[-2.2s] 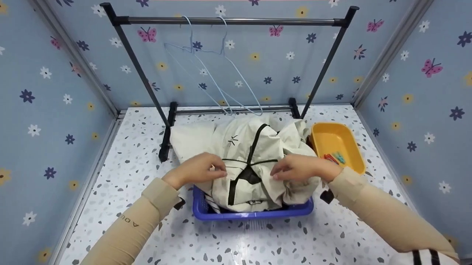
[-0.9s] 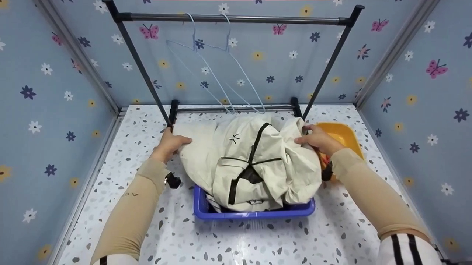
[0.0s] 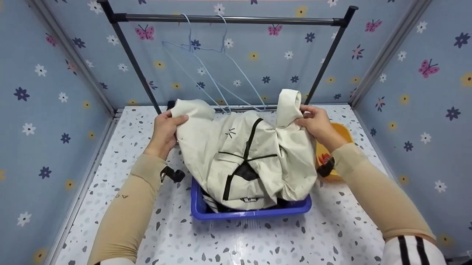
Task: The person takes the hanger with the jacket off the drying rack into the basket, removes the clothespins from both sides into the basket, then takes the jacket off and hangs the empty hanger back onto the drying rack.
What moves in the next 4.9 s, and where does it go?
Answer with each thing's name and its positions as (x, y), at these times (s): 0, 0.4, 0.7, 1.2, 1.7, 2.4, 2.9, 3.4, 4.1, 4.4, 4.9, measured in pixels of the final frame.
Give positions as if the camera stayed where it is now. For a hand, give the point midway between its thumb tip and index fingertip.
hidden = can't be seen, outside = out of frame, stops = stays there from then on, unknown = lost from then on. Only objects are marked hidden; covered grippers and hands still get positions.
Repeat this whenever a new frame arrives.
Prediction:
left hand: (182, 110) (206, 130) (221, 158) (228, 175) (235, 181) (237, 182) (236, 181) (226, 175) (201, 178) (199, 182) (198, 182)
right hand: (290, 113) (275, 127) (265, 142) (257, 161) (251, 183) (254, 164) (258, 122) (253, 121) (249, 122) (251, 119) (257, 140)

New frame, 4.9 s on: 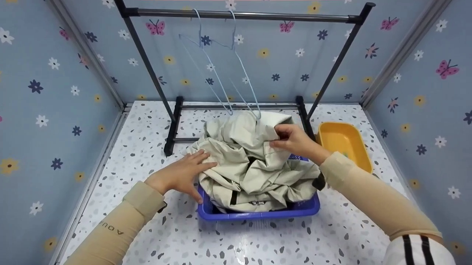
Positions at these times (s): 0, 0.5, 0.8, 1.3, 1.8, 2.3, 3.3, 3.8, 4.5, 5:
beige jacket with black trim: (254, 162) (253, 161) (254, 161) (255, 161) (253, 162) (251, 161) (254, 161) (254, 164) (254, 169) (253, 173)
left hand: (205, 178) (207, 176) (222, 152) (246, 153) (242, 163) (239, 180) (226, 134) (225, 138) (227, 156) (224, 162)
right hand: (265, 138) (267, 169) (266, 181) (268, 175) (262, 154) (257, 174) (259, 172) (266, 131) (246, 156) (241, 175)

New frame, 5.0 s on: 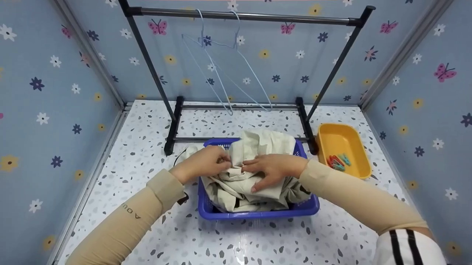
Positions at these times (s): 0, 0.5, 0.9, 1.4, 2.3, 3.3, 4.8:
beige jacket with black trim: (253, 172) (252, 171) (250, 171) (248, 168) (259, 172) (263, 171) (258, 179)
left hand: (224, 161) (200, 157) (178, 144) (190, 127) (239, 163) (247, 178) unknown
right hand: (241, 174) (242, 172) (245, 171) (245, 172) (262, 154) (277, 139) (261, 178)

